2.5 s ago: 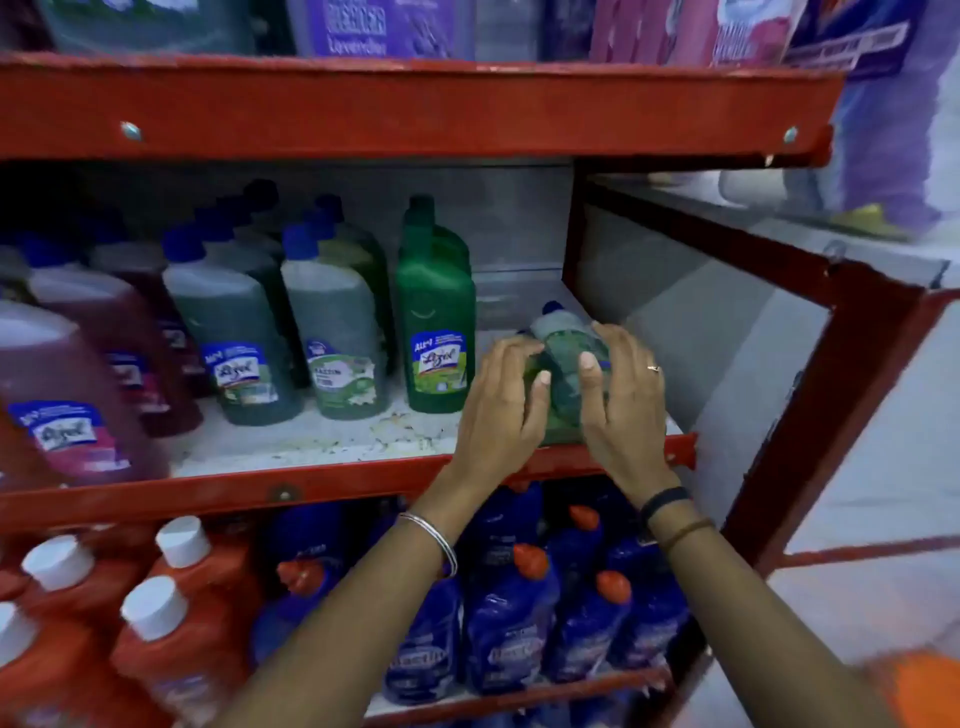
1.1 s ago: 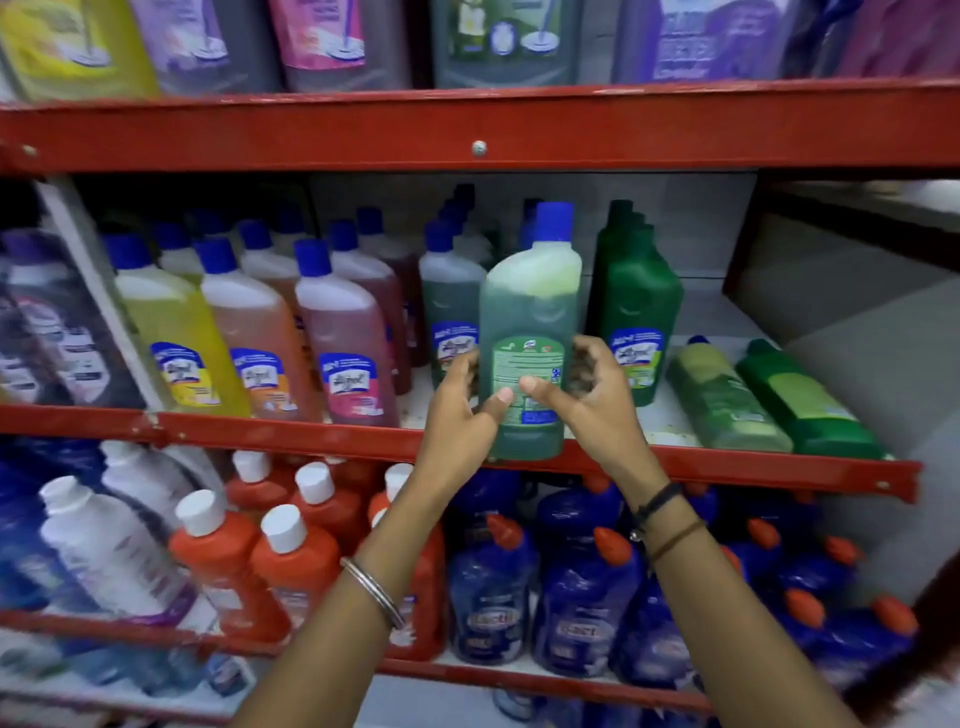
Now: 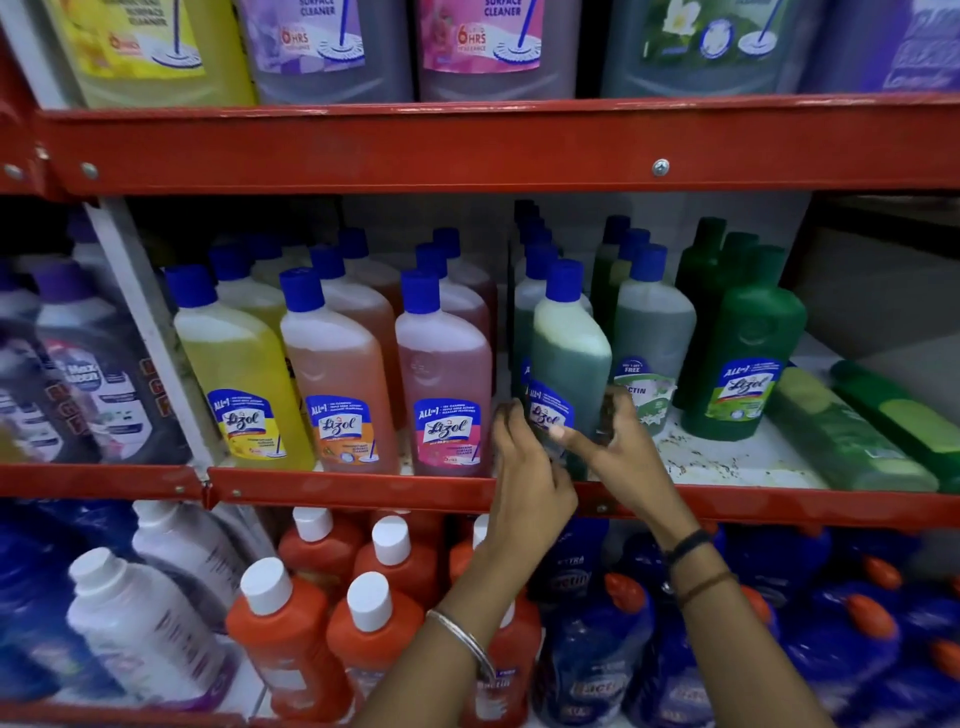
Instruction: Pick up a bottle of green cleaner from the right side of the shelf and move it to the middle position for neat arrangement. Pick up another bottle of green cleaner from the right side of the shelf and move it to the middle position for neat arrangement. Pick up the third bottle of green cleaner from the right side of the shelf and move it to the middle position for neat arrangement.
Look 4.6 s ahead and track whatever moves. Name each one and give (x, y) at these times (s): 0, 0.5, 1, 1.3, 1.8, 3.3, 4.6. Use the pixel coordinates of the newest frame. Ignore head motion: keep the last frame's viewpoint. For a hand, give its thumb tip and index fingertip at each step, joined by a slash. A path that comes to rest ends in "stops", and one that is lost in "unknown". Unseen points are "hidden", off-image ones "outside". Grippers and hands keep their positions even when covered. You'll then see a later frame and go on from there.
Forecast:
light green Bactin bottle with blue cap: (843, 432) (843, 432) (843, 432) (836, 422) (889, 400) (654, 375) (655, 377)
left hand: (553, 468)/(523, 401) (553, 456)/(501, 399) (826, 463)/(791, 418) (848, 410)/(810, 418) (878, 417)/(855, 419) (655, 456)/(602, 390) (934, 436)/(869, 436)
right hand: (549, 427)/(575, 391) (562, 418)/(565, 402) (876, 451)/(891, 445) (888, 428)/(894, 438) (898, 392)/(885, 404) (672, 403)/(663, 379) (923, 413)/(920, 434)

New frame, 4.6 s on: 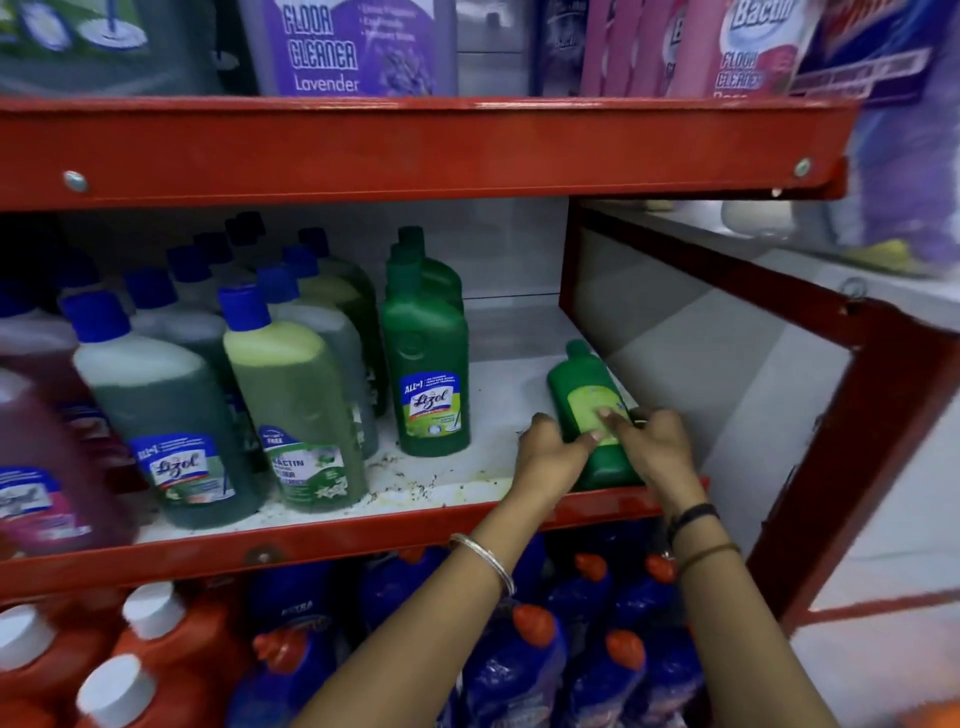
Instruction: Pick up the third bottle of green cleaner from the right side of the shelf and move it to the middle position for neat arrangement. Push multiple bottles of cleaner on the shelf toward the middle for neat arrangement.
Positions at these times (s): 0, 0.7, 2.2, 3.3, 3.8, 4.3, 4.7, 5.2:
dark green Lizol bottle with green cap: (594, 416) (423, 394) (433, 408) stops
pink Lizol bottle with blue cap: (38, 462) (38, 462) (38, 462) (38, 462) (38, 462) (38, 462) (38, 462) (6, 440)
left hand: (600, 432)/(563, 435) (416, 472)/(387, 429) (396, 517)/(376, 422) (155, 519)/(223, 425) (60, 495)/(88, 435) (39, 532)/(23, 456) (51, 535)/(85, 460) outside
right hand: (599, 409)/(606, 428) (435, 447)/(454, 403) (471, 428)/(452, 432) (344, 449)/(355, 434) (158, 486)/(224, 439) (191, 489)/(229, 453) (155, 495)/(171, 492) outside/(86, 468)

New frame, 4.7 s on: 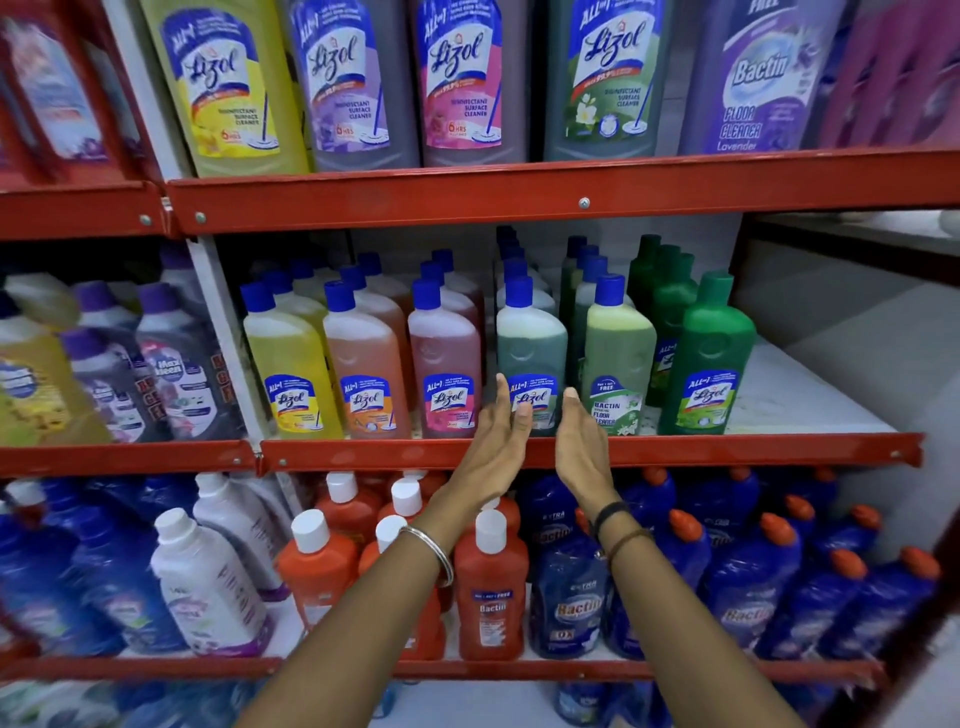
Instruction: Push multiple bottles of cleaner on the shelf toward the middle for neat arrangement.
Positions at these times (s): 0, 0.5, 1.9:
left hand: (530, 404)/(504, 373) (439, 393)/(413, 379) (264, 384)/(281, 397)
right hand: (573, 390)/(548, 398) (468, 398)/(482, 383) (301, 440)/(302, 416)

